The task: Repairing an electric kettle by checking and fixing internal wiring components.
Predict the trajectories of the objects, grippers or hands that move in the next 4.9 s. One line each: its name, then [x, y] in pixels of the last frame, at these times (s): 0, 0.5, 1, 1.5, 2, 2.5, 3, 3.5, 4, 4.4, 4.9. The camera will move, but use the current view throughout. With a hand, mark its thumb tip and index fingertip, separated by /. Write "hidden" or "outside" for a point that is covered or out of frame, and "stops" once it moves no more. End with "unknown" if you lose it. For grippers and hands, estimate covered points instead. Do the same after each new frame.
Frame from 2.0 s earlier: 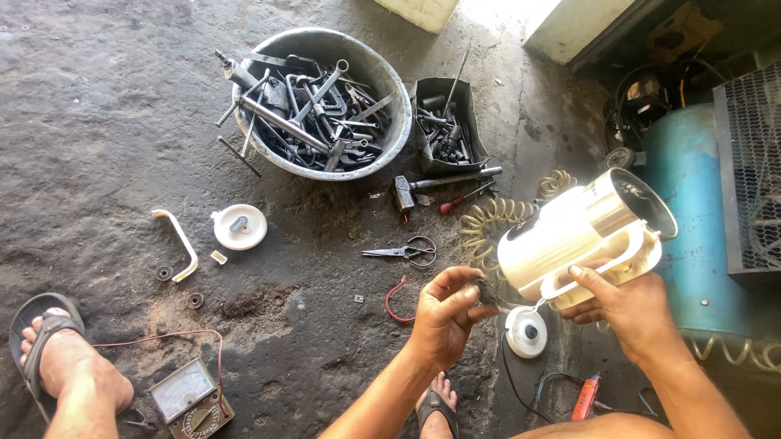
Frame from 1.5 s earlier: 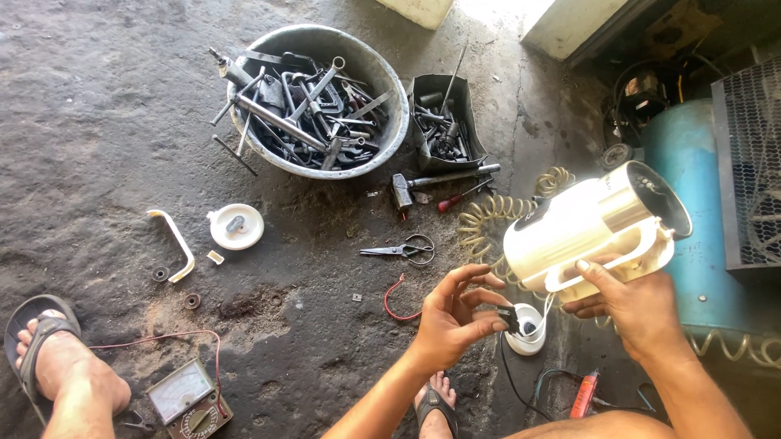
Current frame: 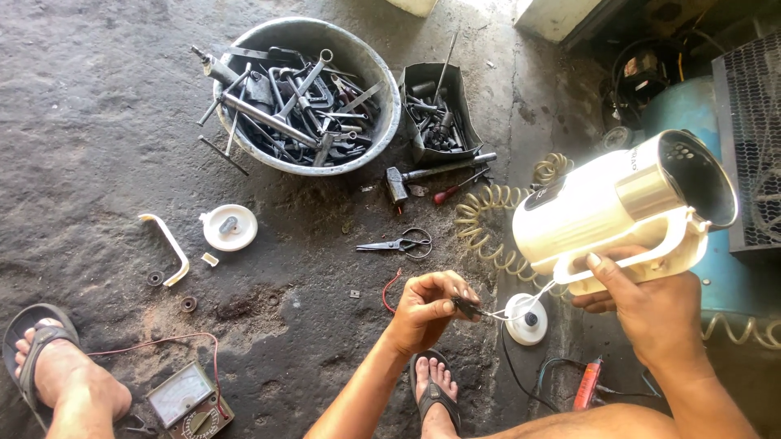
white electric kettle: [620, 213] [627, 219] [572, 265] [556, 302] [555, 308] [557, 318] [550, 313] [549, 316] [542, 307] stops
small black kettle switch with white wires: [466, 306] [477, 299] [474, 308] [486, 346] [502, 371] stops
left hand: [453, 306]/[454, 299] [466, 298]/[470, 283] [466, 308]/[466, 300] [427, 327]/[430, 320] [414, 312]/[417, 308] [409, 303]/[413, 299] [406, 304]/[409, 301] [406, 304]/[410, 302] [416, 290]/[431, 297] [484, 256]/[500, 263] [507, 261]/[518, 263]
right hand: [596, 260]/[590, 256] [608, 260]/[604, 252] [563, 299]/[561, 294] [542, 330]/[540, 328] [552, 347]/[550, 345] [556, 357]/[559, 356] [558, 350]/[559, 347] [559, 351]/[561, 347] [527, 335]/[527, 344] stops

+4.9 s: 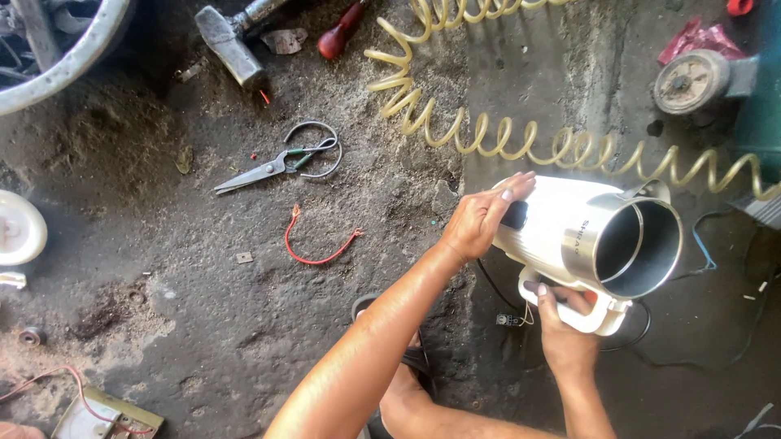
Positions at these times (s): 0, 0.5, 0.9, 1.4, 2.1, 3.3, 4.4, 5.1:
white electric kettle: [586, 237] [586, 235] [583, 237] [579, 240] [498, 229] [130, 326] [98, 339] [98, 339]
small black kettle switch with white wires: [509, 321] [509, 321] [509, 321] [509, 321] [403, 348] [225, 395] [259, 397] [262, 395]
left hand: [508, 192]/[532, 182] [504, 193]/[527, 183] [497, 205]/[518, 193] [486, 223]/[507, 207] [380, 355]/[368, 302] [185, 432]/[193, 414] outside/[221, 419] outside/[221, 429]
right hand: [542, 292]/[547, 293] [546, 293]/[543, 290] [561, 297]/[556, 286] [562, 298]/[562, 287] [493, 285]/[481, 283] [192, 391]/[212, 360] [250, 412]/[244, 403] [257, 402]/[250, 393]

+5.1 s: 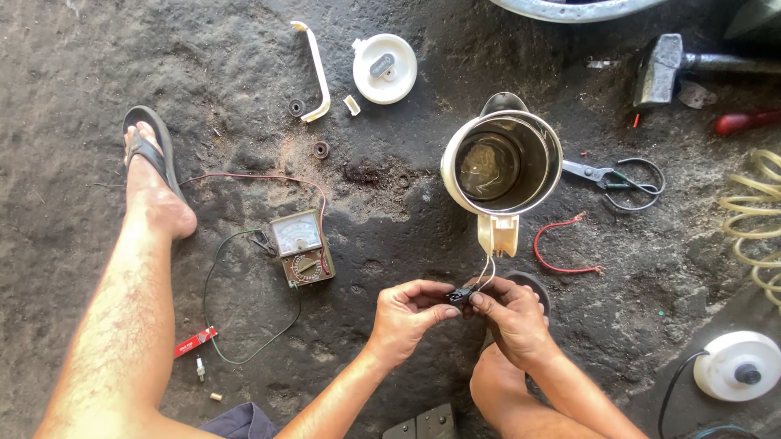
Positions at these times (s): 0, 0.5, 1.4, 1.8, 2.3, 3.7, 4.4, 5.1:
small black kettle switch with white wires: [459, 295] [463, 299] [470, 290] [469, 290] [467, 289] [468, 286] [469, 287] [476, 290]
left hand: [450, 309]/[451, 289] [456, 313]/[453, 300] [473, 306]/[473, 275] [472, 302]/[471, 277] [468, 302]/[466, 269] [468, 297]/[469, 271] [469, 298]/[468, 272] [471, 302]/[476, 276]
right hand: [475, 297]/[467, 287] [481, 297]/[490, 283] [483, 298]/[486, 277] [480, 300]/[481, 282] [477, 297]/[477, 281] [476, 292]/[480, 277] [477, 292]/[482, 280] [489, 293]/[492, 284]

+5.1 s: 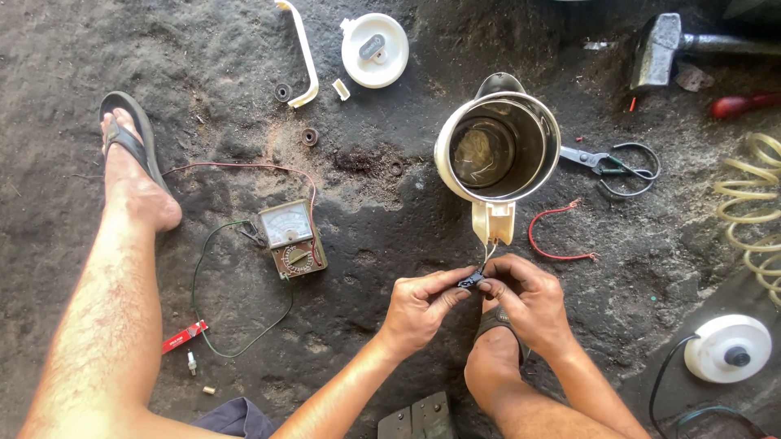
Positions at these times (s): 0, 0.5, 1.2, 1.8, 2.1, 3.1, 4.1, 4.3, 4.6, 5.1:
left hand: [467, 293]/[472, 267] [467, 290]/[470, 268] [468, 294]/[474, 270] [469, 293]/[472, 272] [470, 295]/[473, 272] [472, 295]/[477, 265] [458, 281]/[476, 259] stops
right hand: [484, 283]/[487, 274] [484, 283]/[484, 272] [490, 287]/[486, 275] [483, 290]/[486, 279] [486, 289]/[486, 276] [491, 285]/[490, 270] [474, 281]/[479, 271] [472, 276]/[476, 267] stops

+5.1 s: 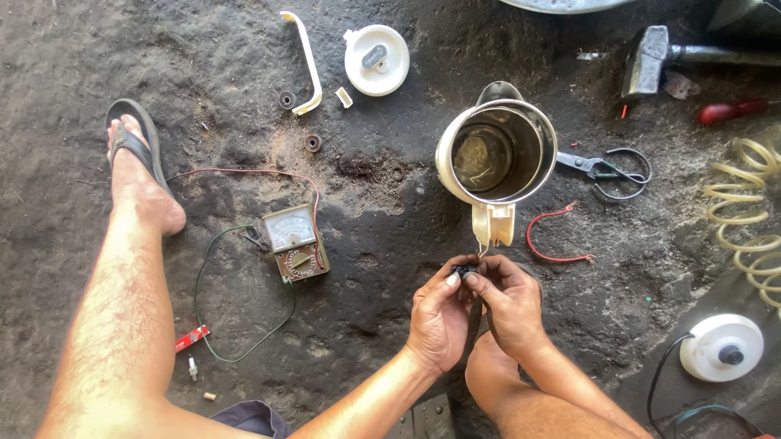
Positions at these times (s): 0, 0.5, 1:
small black kettle switch with white wires: [465, 270] [456, 261] [440, 256]
left hand: [453, 279]/[466, 260] [455, 272]/[453, 245] [432, 262]/[430, 243]
right hand: [470, 278]/[474, 272] [471, 263]/[471, 276] [448, 278]/[448, 247]

